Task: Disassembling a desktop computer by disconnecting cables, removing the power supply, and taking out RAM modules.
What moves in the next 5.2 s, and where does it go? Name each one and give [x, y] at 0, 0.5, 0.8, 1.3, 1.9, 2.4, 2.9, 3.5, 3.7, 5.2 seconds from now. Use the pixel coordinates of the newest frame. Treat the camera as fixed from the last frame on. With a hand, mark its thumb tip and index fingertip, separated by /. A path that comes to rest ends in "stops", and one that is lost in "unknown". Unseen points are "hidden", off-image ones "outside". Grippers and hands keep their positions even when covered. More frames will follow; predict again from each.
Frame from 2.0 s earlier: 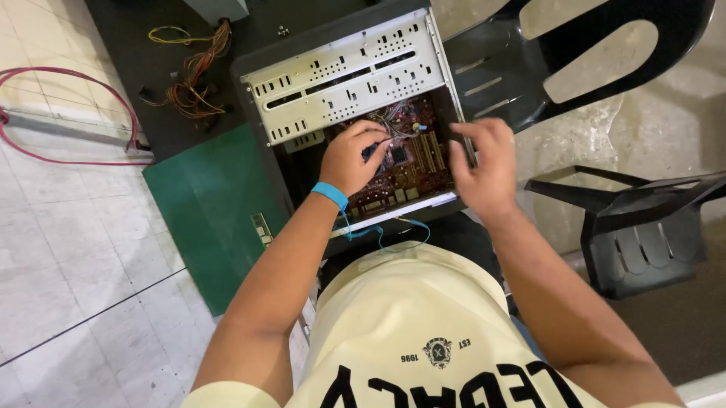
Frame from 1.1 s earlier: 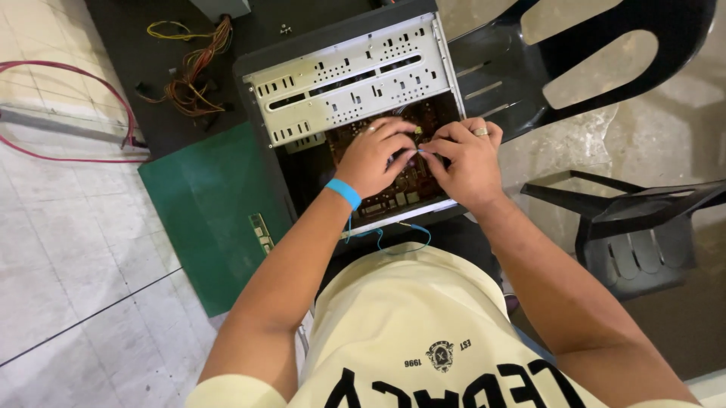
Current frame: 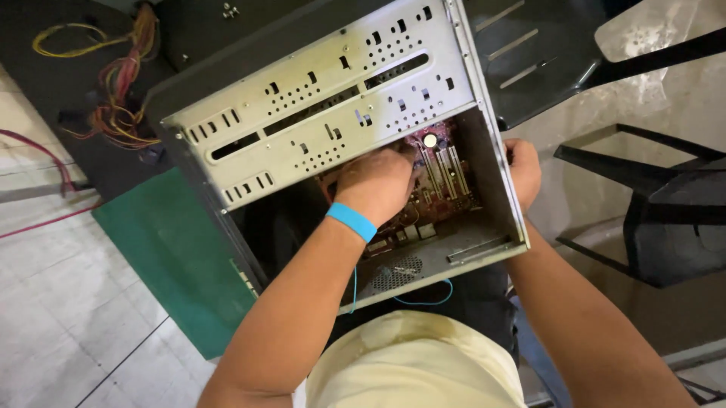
bundle of thin front-panel wires with connectors: [408, 156] [415, 164] [423, 159] [414, 177] [411, 176] [401, 183] [401, 188] [398, 180] [403, 174] [416, 163]
left hand: [410, 177]/[406, 169] [413, 166]/[416, 158] [418, 160]/[429, 150] [408, 166]/[428, 167] [410, 163]/[429, 164] [418, 178]/[426, 167] [417, 179]/[423, 188] [416, 174]/[414, 179] [423, 174]/[416, 178] [420, 182]/[420, 175]
right hand: [497, 149]/[495, 156] [501, 148]/[497, 153] [499, 148]/[499, 153] [463, 213]/[466, 195] [440, 190]/[436, 177] [440, 188]/[437, 178] [442, 188]/[430, 200] [497, 185]/[475, 176] [617, 162]/[603, 160] [530, 222]/[516, 202]

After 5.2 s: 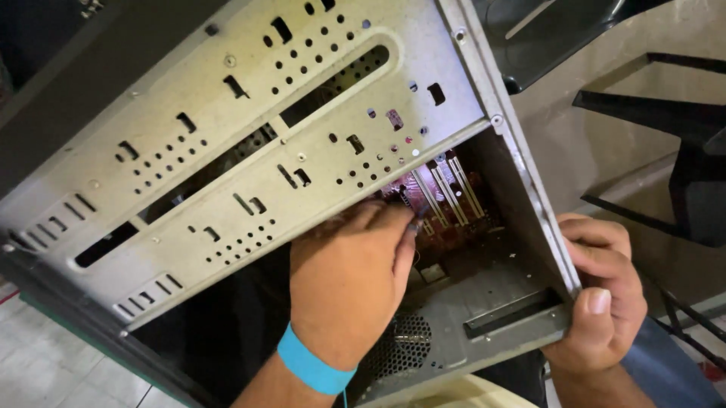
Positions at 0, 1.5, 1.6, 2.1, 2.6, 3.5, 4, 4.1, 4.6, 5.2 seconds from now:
bundle of thin front-panel wires with connectors: [399, 202] [350, 178] [349, 178] [360, 186] [346, 229] [364, 213] [441, 227] [447, 176] [438, 89] [435, 83]
left hand: [408, 231]/[407, 219] [415, 238]/[463, 190] [415, 238]/[462, 193] [400, 252]/[431, 229] [384, 287]/[402, 273] [390, 247]/[353, 234] [450, 272]/[404, 199] [445, 202]/[408, 166] [438, 111]/[449, 104] [426, 67]/[423, 71]
right hand: [593, 294]/[561, 247] [596, 289]/[559, 241] [597, 290]/[559, 242] [597, 286]/[558, 240] [613, 307]/[571, 255] [545, 317]/[521, 321] [539, 330]/[522, 334] [536, 322]/[522, 331] [525, 318]/[511, 326] [519, 318]/[508, 332]

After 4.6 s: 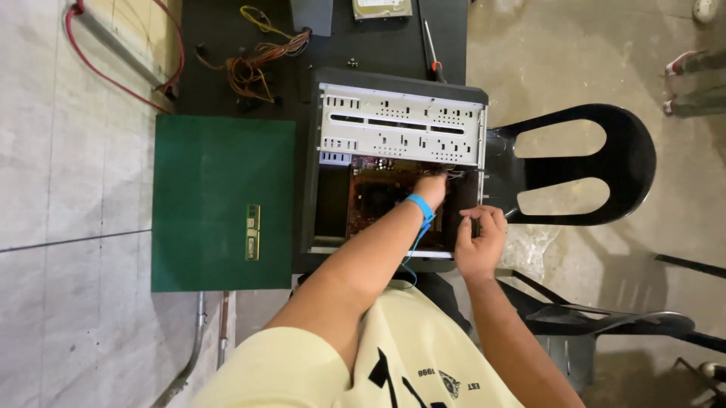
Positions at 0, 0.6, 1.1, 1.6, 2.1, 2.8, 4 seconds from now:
left hand: [443, 178]/[444, 183] [451, 157]/[443, 163] [444, 156]/[432, 159] [399, 202]/[405, 200] [238, 232]/[237, 230] [260, 238]/[247, 236] [238, 253]/[239, 264]
right hand: [468, 218]/[464, 217] [466, 218]/[463, 218] [467, 221]/[467, 218] [464, 220]/[462, 217] [468, 220]/[459, 217] [461, 221]/[461, 219] [261, 233]/[262, 216]

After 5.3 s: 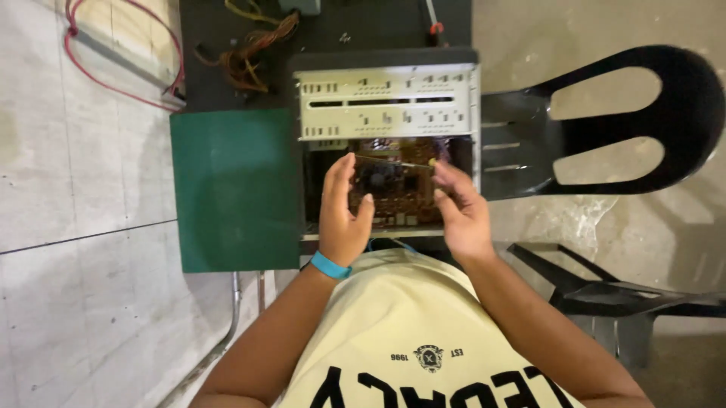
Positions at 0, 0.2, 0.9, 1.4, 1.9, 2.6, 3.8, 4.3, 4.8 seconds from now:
green RAM stick: [392, 162] [401, 158] [382, 155] [382, 155] [380, 155] [382, 153] [386, 150] [381, 153] [379, 154]
left hand: [365, 195]/[351, 154] [369, 189]/[362, 153] [344, 174]/[354, 159] [349, 168]/[357, 158] stops
right hand: [439, 192]/[437, 164] [445, 191]/[442, 162] [416, 182]/[421, 152] [416, 175]/[414, 153] [414, 177]/[412, 155] [413, 176]/[409, 156] [430, 166]/[422, 147] [426, 176]/[415, 156] [421, 175]/[410, 156]

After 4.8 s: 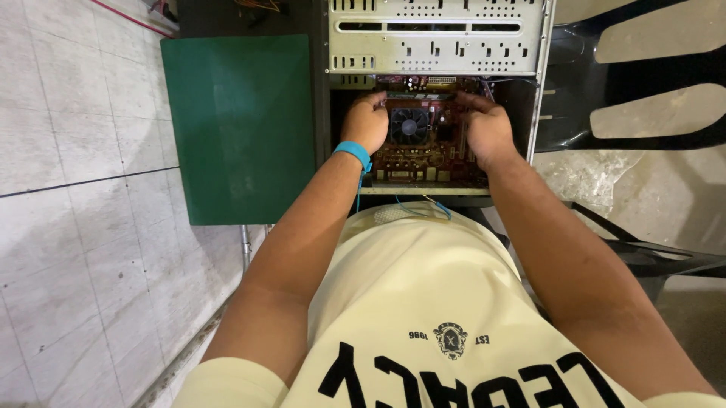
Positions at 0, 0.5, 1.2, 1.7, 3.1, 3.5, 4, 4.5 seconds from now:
right hand: [469, 124]/[457, 100] [462, 126]/[451, 103] [465, 122]/[454, 102] [461, 125]/[451, 106] [455, 136]/[455, 130] [453, 139]/[460, 137] [461, 119]/[454, 111] [463, 112]/[455, 99]

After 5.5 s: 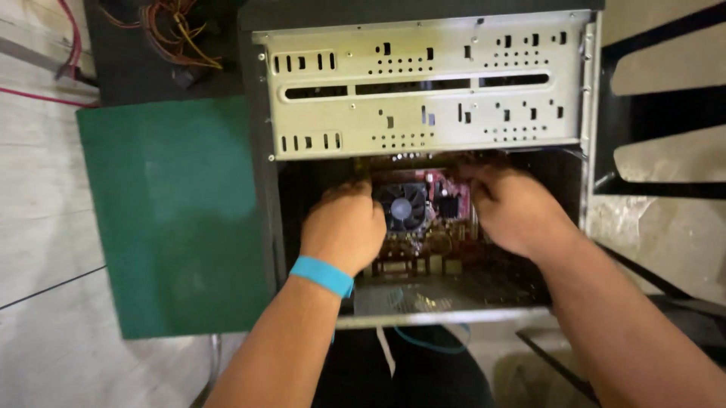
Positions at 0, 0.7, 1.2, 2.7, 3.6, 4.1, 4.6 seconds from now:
left hand: [374, 205]/[366, 195] [364, 213]/[366, 198] [362, 214]/[362, 177] [379, 213]/[389, 178] [385, 208]/[390, 185] [387, 207]/[391, 198] [343, 193]/[348, 151]
right hand: [469, 187]/[465, 178] [474, 182]/[454, 173] [467, 186]/[457, 171] [447, 213]/[428, 176] [444, 210]/[426, 172] [438, 210]/[428, 183] [454, 194]/[437, 163]

